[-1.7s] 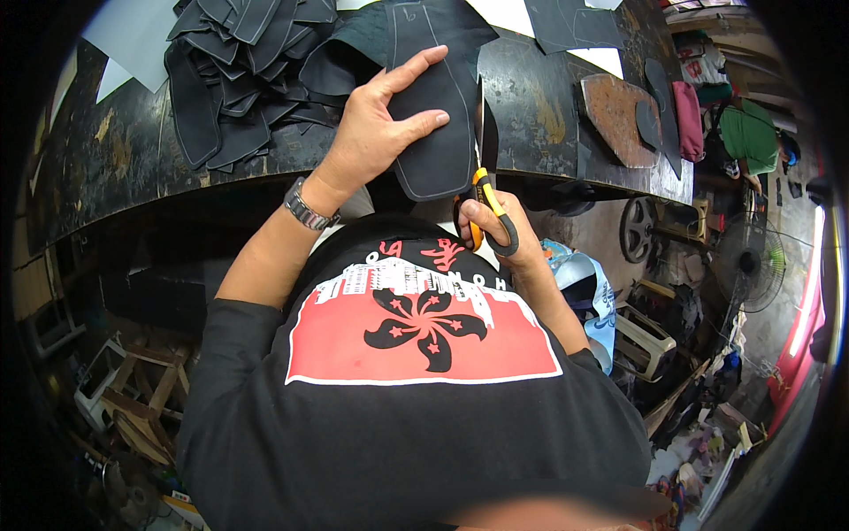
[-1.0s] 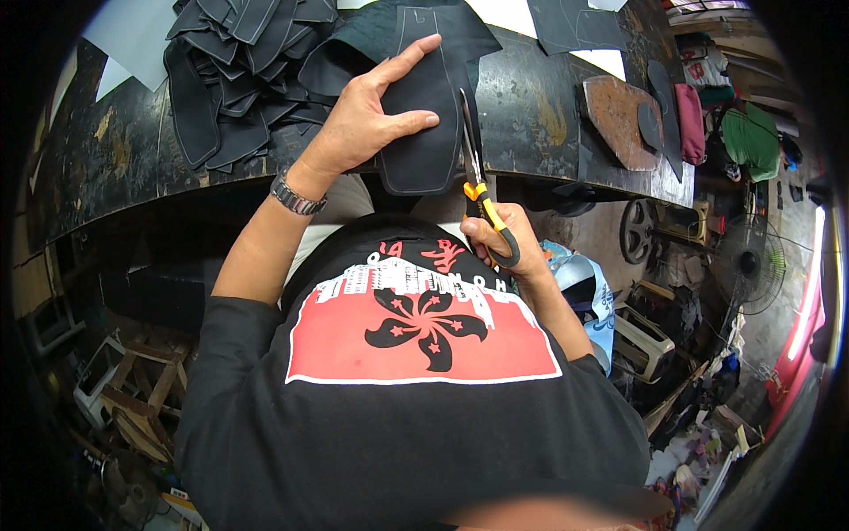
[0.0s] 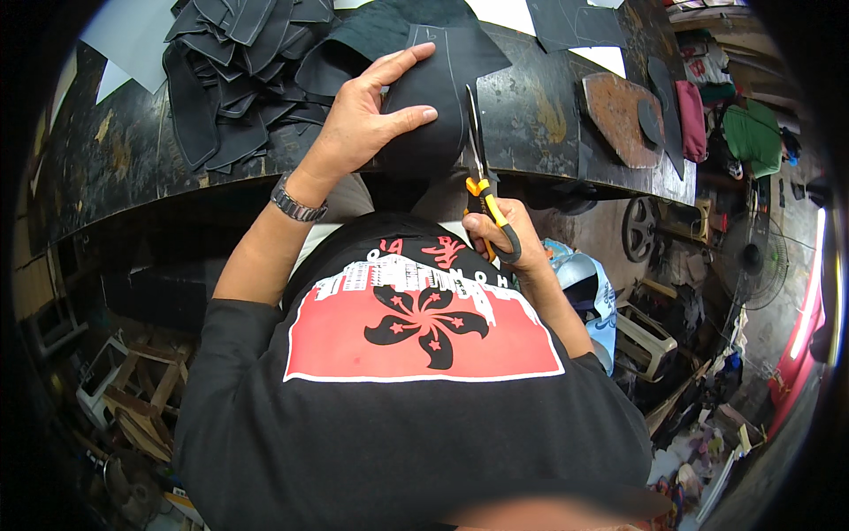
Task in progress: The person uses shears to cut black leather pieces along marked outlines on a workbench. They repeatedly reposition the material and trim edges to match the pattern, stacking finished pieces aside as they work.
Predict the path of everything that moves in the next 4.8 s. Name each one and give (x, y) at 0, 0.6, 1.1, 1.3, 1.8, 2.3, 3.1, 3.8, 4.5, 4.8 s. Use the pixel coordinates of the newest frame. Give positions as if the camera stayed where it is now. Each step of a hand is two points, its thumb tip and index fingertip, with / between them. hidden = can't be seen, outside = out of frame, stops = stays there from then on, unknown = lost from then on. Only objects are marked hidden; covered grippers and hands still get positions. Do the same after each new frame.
black leather piece with one outline: (427, 104) (430, 140) (428, 132) (427, 133) (425, 135) (421, 130) (423, 124) (429, 124) (421, 129) (416, 126)
left hand: (434, 116)/(435, 50) (441, 134)/(449, 67) (434, 122)/(432, 56) (437, 122)/(435, 55) (434, 122)/(434, 55) (431, 120)/(428, 50) (431, 116)/(425, 44) (438, 133)/(436, 49) (432, 120)/(426, 51) (421, 91)/(420, 64)

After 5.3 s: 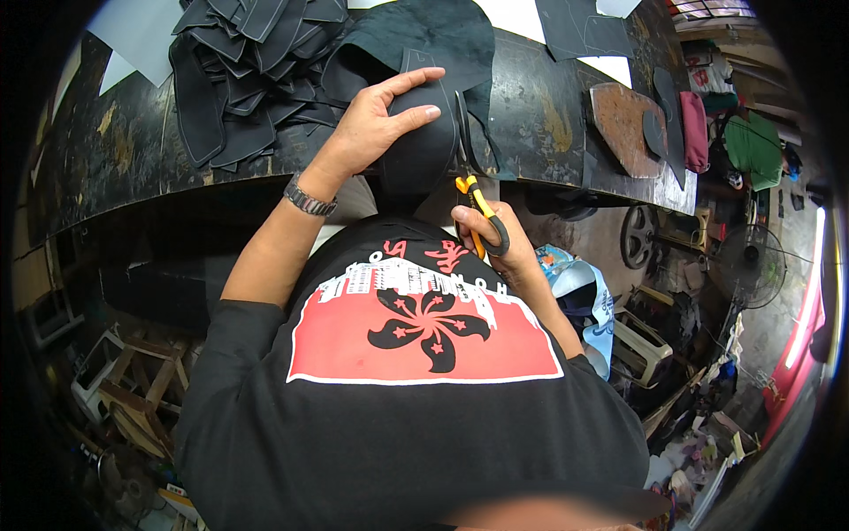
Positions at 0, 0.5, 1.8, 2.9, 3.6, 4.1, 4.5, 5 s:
right hand: (453, 209)/(463, 232) (449, 210)/(457, 225) (440, 208)/(448, 225) stops

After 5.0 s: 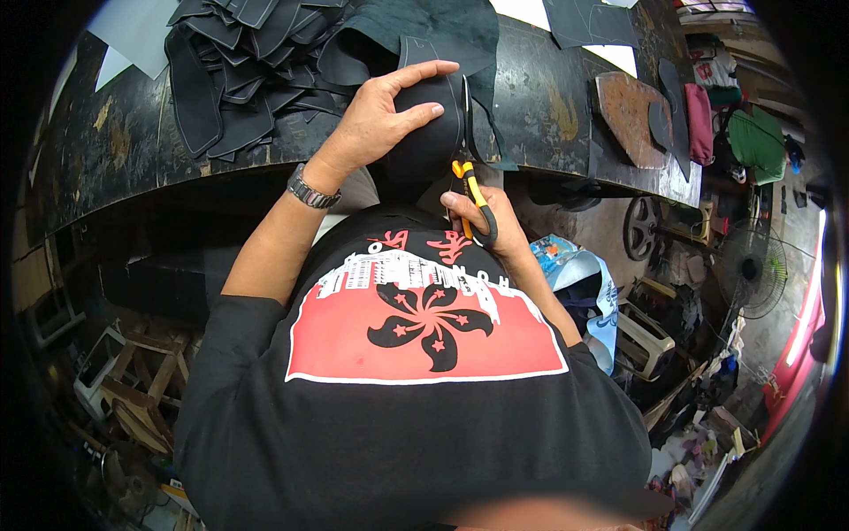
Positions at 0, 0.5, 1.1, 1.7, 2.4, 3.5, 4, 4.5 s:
left hand: (437, 109)/(452, 69) (439, 109)/(454, 70) (441, 110)/(455, 76) (441, 116)/(452, 72) (428, 99)/(432, 47) (430, 120)/(422, 46) (437, 138)/(434, 63) (437, 121)/(437, 53)
right hand: (440, 195)/(450, 212) (438, 196)/(450, 213) (437, 196)/(447, 214) (436, 196)/(447, 215) (447, 207)/(450, 212) (441, 214)/(453, 226) (437, 195)/(455, 219) (443, 184)/(448, 205)

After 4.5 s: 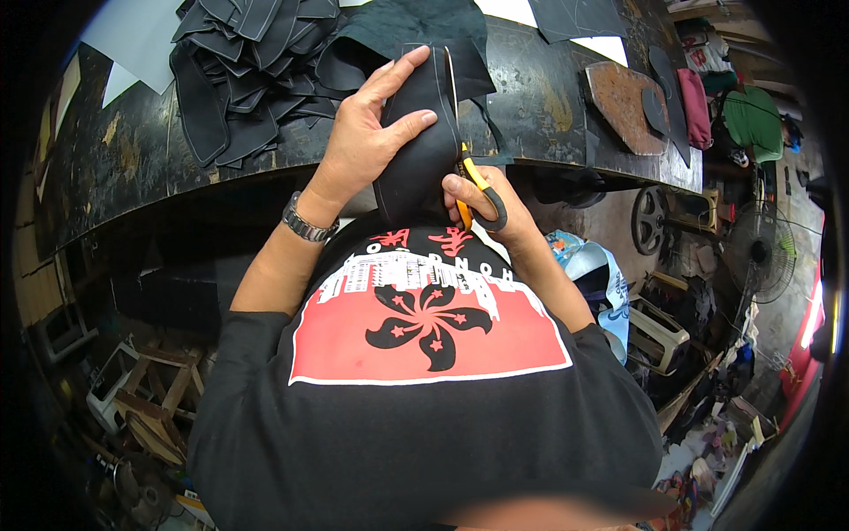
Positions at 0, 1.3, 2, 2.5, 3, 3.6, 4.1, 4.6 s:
yellow and black shears: (464, 151) (463, 148) (500, 117) (580, 85) (576, 83) (575, 82) (581, 78) (580, 72)
black leather piece with one outline: (419, 141) (418, 151) (376, 82) outside outside stops
black leather sheet with several outlines: (409, 24) (409, 24) (409, 24) (409, 24) (442, 26) (453, 71) (476, 95) (478, 93)
left hand: (431, 118)/(426, 54) (432, 125)/(428, 69) (384, 60)/(375, 3) outside (401, 55)/(418, 41) (418, 37)/(416, 22) (443, 100)/(463, 70) (449, 91)/(464, 51)
right hand: (442, 180)/(450, 201) (438, 171)/(447, 198) (485, 138)/(477, 163) (545, 90)/(541, 99) (543, 81)/(540, 92) (541, 83)/(539, 94) (546, 79)/(544, 88) (544, 71)/(543, 82)

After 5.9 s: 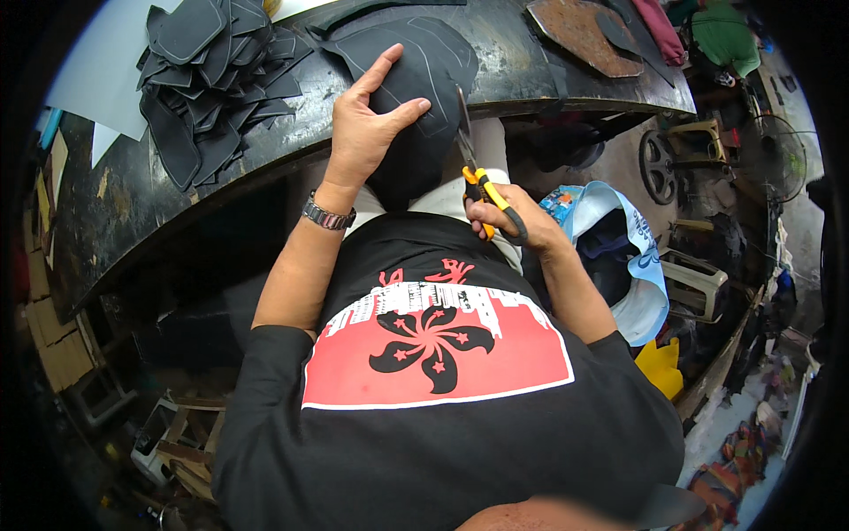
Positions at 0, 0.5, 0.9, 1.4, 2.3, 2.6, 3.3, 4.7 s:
black leather sheet with several outlines: (418, 86) (401, 78) (395, 80) (383, 77) (384, 76) (395, 87) (392, 93) (426, 92)
left hand: (427, 105)/(403, 52) (424, 107)/(397, 54) (424, 107)/(397, 54) (421, 104)/(390, 50) (413, 106)/(389, 53) (423, 119)/(395, 59) (414, 121)/(393, 52) (406, 124)/(376, 70)
right hand: (468, 206)/(468, 215) (466, 207)/(474, 219) (465, 210)/(477, 217) (462, 216)/(480, 226) (460, 202)/(473, 219) (456, 190)/(463, 209) (462, 192)/(467, 208) (436, 207)/(452, 223)

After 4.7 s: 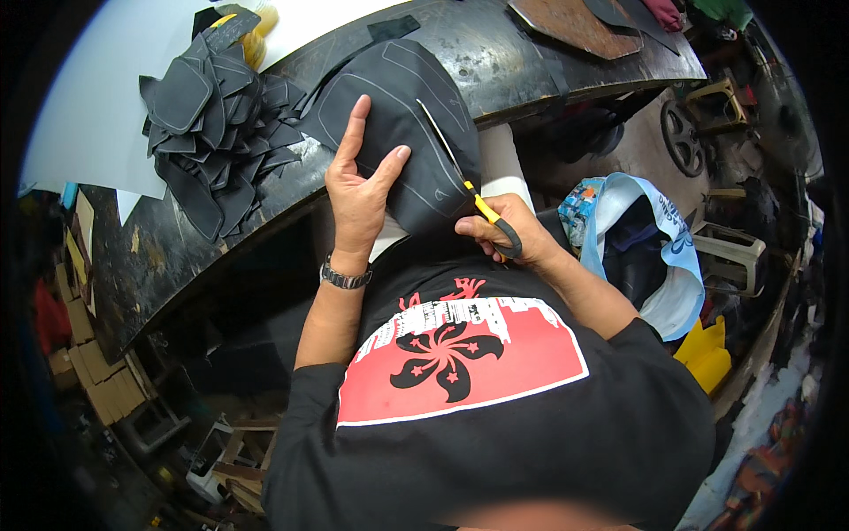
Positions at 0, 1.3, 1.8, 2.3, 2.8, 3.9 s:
yellow and black shears: (472, 191) (467, 179) (461, 171) (460, 175) (458, 161) (438, 104)
black leather sheet with several outlines: (405, 133) (411, 142) (403, 138) (399, 143) (402, 142) (360, 115)
left hand: (407, 153)/(367, 104) (417, 173)/(395, 110) (404, 154)/(380, 100) (399, 157)/(377, 102) (403, 158)/(383, 103) (358, 97)/(347, 46)
right hand: (452, 228)/(472, 240) (462, 211)/(481, 228) (451, 206)/(470, 220) (449, 212)/(476, 221) (450, 200)/(477, 209) (427, 143)/(459, 155)

